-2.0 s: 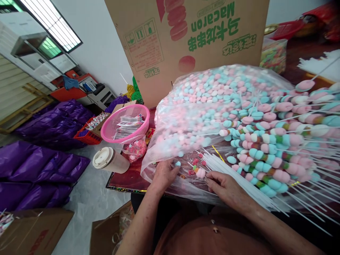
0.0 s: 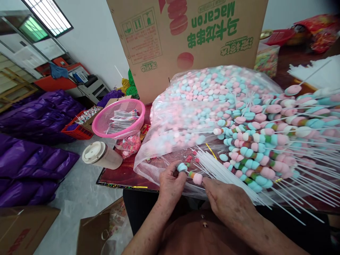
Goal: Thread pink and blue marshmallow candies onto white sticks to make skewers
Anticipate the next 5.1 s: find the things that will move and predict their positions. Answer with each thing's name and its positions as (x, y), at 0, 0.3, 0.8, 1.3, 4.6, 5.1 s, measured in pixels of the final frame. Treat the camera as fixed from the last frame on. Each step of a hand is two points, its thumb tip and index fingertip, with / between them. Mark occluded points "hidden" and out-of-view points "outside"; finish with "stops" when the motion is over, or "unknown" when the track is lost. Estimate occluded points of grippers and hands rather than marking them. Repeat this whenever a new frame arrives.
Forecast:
white stick skewer with pink marshmallow: (195, 178) (194, 178) (187, 173) (188, 170) (192, 182) (190, 184)
blue marshmallow candy: (182, 168) (184, 168) (179, 168) (182, 164) (186, 178) (184, 180)
left hand: (184, 172)/(184, 163) (185, 174)/(186, 164) (180, 173)/(182, 164) (176, 165)/(171, 157) unknown
right hand: (209, 186)/(204, 189) (209, 189)/(202, 188) (206, 186)/(203, 193) (204, 185)/(201, 191) (202, 188)/(203, 198) (200, 191)/(202, 201)

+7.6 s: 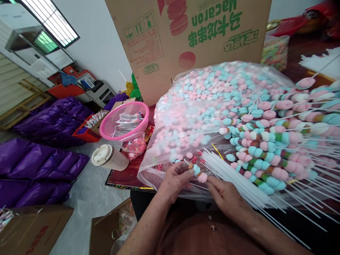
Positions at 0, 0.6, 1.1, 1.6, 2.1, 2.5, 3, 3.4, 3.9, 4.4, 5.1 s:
white stick skewer with pink marshmallow: (199, 174) (213, 167) (213, 168) (198, 154) (197, 159) (195, 157) (203, 179) (201, 177) (197, 180) (193, 177) (211, 155)
blue marshmallow candy: (196, 170) (208, 162) (208, 163) (195, 150) (193, 155) (192, 152) (198, 176) (197, 175) (194, 177) (190, 175) (208, 153)
white marshmallow candy: hidden hidden hidden hidden (180, 170) (195, 169) (181, 165) (184, 168) (184, 170) (181, 165) (197, 147)
left hand: (193, 168)/(192, 165) (190, 156)/(192, 155) (189, 169)/(194, 165) (190, 160)/(187, 155) (186, 168)/(185, 168) (199, 173)/(198, 163) (187, 167)/(183, 163) (186, 172)/(186, 164) (186, 175)/(186, 167) (181, 155)/(187, 159) (184, 150)/(190, 153)
right hand: (208, 181)/(208, 190) (216, 178)/(215, 183) (214, 179)/(217, 188) (202, 164)/(198, 161) (199, 171)/(197, 173) (196, 171)/(194, 171) (218, 190)/(218, 199) (218, 187)/(219, 196) (213, 189)/(211, 199) (207, 187)/(205, 197) (238, 169)/(228, 166)

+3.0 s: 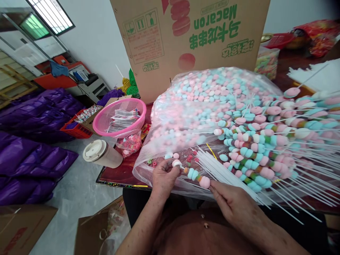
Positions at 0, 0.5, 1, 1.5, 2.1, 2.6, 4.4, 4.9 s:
white stick skewer with pink marshmallow: (197, 178) (196, 176) (191, 178) (188, 175) (205, 154) hidden hidden hidden
blue marshmallow candy: (193, 174) (192, 174) (188, 176) (185, 173) (203, 152) hidden hidden hidden
white marshmallow candy: (176, 164) (179, 167) (179, 168) (176, 164) (193, 146) hidden hidden hidden
left hand: (182, 165)/(179, 161) (181, 170)/(181, 162) (181, 174)/(181, 165) (177, 154)/(183, 158) (181, 148)/(186, 152) (163, 153)/(165, 156) (175, 154)/(175, 153) (179, 152)/(179, 151)
right hand: (211, 188)/(211, 197) (212, 185)/(211, 194) (206, 187)/(204, 197) (201, 185)/(199, 195) (231, 168)/(221, 165) (266, 140)/(265, 143) (216, 166)/(217, 164) (217, 166)/(212, 165)

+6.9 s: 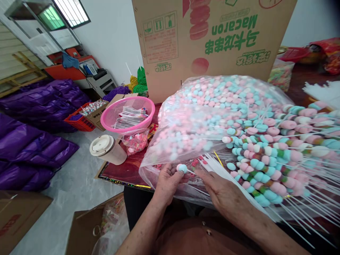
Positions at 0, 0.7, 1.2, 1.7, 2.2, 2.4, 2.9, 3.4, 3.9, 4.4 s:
white stick skewer with blue marshmallow: (188, 171) (191, 174) (191, 173) (194, 174) (196, 175) (203, 182) (195, 179) (190, 178) (189, 178) (192, 176)
blue marshmallow candy: (182, 168) (186, 170) (190, 172) (196, 176) (196, 176) (204, 183) (196, 180) (191, 179) (190, 179) (193, 177)
green gummy ring: hidden hidden hidden hidden hidden hidden (165, 166) (173, 164) stops
left hand: (187, 169)/(182, 164) (191, 174)/(187, 167) (194, 175)/(193, 170) (181, 174)/(180, 162) (160, 156)/(160, 152) (165, 163)/(166, 156) (162, 170)/(164, 167) (175, 166)/(172, 165) stops
right hand: (207, 179)/(193, 169) (211, 188)/(196, 174) (204, 184)/(196, 182) (205, 182)/(198, 183) (208, 183)/(205, 187) (213, 188)/(210, 194) (205, 185)/(204, 192) (202, 184)/(199, 192) (202, 185)/(198, 191) (204, 183)/(200, 190)

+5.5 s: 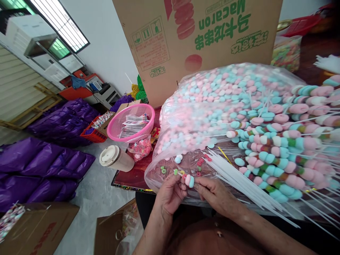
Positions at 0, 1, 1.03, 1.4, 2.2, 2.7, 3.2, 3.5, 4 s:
white stick skewer with blue marshmallow: (189, 181) (205, 175) (207, 174) (203, 174) (202, 179) (203, 177) (203, 178) (202, 176) (200, 180)
blue marshmallow candy: (191, 182) (208, 176) (209, 176) (206, 176) (204, 180) (208, 179) (210, 181) (207, 178) (202, 183)
green gummy ring: (176, 172) (196, 168) (197, 168) (198, 172) (198, 173) (197, 174) (198, 176) (197, 173) hidden
white marshmallow candy: hidden hidden hidden (185, 166) (194, 173) (193, 170) (191, 171) (191, 169) (194, 169)
left hand: (181, 175)/(181, 178) (183, 159)/(187, 157) (183, 159)/(187, 157) (184, 165)/(183, 161) (196, 171)/(198, 170) (191, 174)/(190, 164) (180, 161)/(177, 159) (189, 166)/(188, 162) (193, 171)/(193, 165)
right hand: (194, 183)/(196, 195) (212, 179)/(214, 189) (213, 179)/(215, 189) (212, 180)/(213, 191) (218, 187)/(210, 190) (213, 182)/(217, 194) (214, 185)/(220, 198) (213, 182)/(214, 193) (215, 190)/(211, 197)

